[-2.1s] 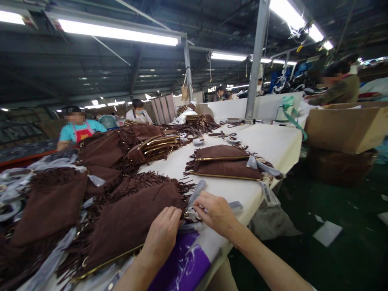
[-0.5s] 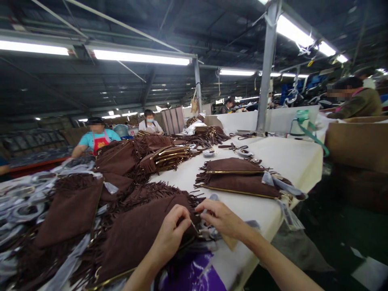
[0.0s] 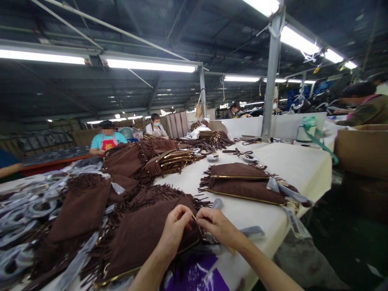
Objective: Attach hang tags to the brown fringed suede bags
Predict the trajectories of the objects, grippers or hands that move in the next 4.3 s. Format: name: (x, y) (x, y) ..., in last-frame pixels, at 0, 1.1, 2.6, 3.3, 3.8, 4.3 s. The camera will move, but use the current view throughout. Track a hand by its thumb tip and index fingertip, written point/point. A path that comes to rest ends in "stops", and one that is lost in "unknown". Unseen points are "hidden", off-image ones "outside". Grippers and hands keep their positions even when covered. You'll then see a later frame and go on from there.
brown hang tag with string: (229, 247) (206, 221) hidden hidden hidden hidden
purple and clear plastic bag: (200, 275) (200, 275) (200, 275) (200, 275) hidden outside
left hand: (194, 216)/(192, 219) (186, 216)/(184, 219) (17, 269)/(30, 254) outside outside outside
right hand: (198, 221)/(200, 227) (215, 221)/(208, 204) unknown

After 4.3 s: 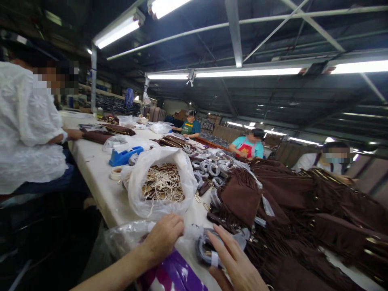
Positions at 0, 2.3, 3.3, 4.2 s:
purple and clear plastic bag: (170, 268) (167, 266) (156, 253) (164, 273)
left hand: (182, 230)/(184, 235) (167, 231)/(174, 232) (149, 204)/(156, 204) (157, 215)/(164, 215)
right hand: (207, 262)/(198, 233) (182, 229)/(183, 218) (188, 244)/(176, 235) (195, 241)/(193, 221)

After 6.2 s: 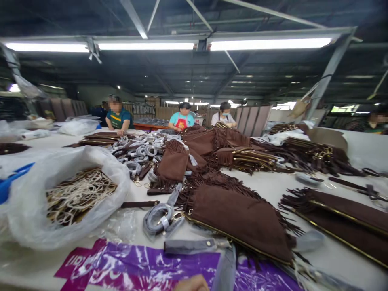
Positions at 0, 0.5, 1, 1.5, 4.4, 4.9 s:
brown fringed suede bag: (239, 220) (239, 220) (244, 214) (239, 212) (234, 205) (240, 207)

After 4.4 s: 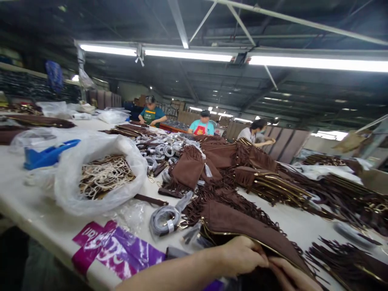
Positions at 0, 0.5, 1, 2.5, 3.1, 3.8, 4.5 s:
brown fringed suede bag: (252, 234) (260, 239) (270, 245) (266, 237) stops
coiled strap in plastic wrap: (165, 221) (161, 216) (225, 222) (263, 263) (255, 260) (288, 287) (278, 275)
left hand: (268, 268)/(274, 273) (174, 222)/(176, 225) (244, 210)/(247, 218) (267, 244)/(274, 259) (260, 247)/(256, 251) (325, 274)/(304, 272) (315, 273)/(301, 275)

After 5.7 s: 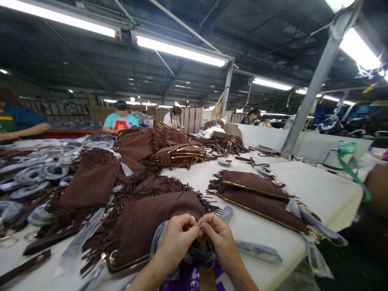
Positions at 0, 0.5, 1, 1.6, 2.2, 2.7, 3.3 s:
brown fringed suede bag: (155, 225) (155, 225) (155, 225) (162, 222) (158, 225) (160, 226) (162, 239)
coiled strap in plastic wrap: (165, 244) (165, 245) (166, 244) (164, 254) (165, 280) hidden hidden
left hand: (200, 228)/(199, 237) (199, 228)/(195, 235) (196, 230)/(194, 236) (142, 248)/(157, 238) (140, 217)/(141, 225) (147, 245)/(148, 255) outside
right hand: (201, 222)/(200, 227) (200, 223)/(200, 228) (197, 226)/(198, 231) (180, 270)/(165, 264) outside (174, 237)/(163, 232) (195, 290)/(187, 286)

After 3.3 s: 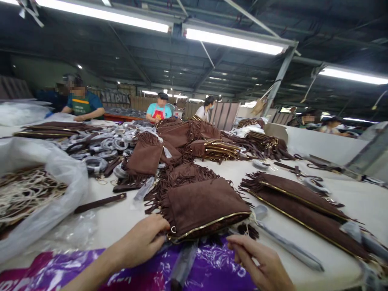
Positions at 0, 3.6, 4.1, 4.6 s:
brown fringed suede bag: (145, 157) (144, 155) (141, 155) (178, 170)
left hand: (160, 237)/(167, 239) (152, 164)/(146, 157) (142, 164)/(144, 163) (180, 195)/(185, 197)

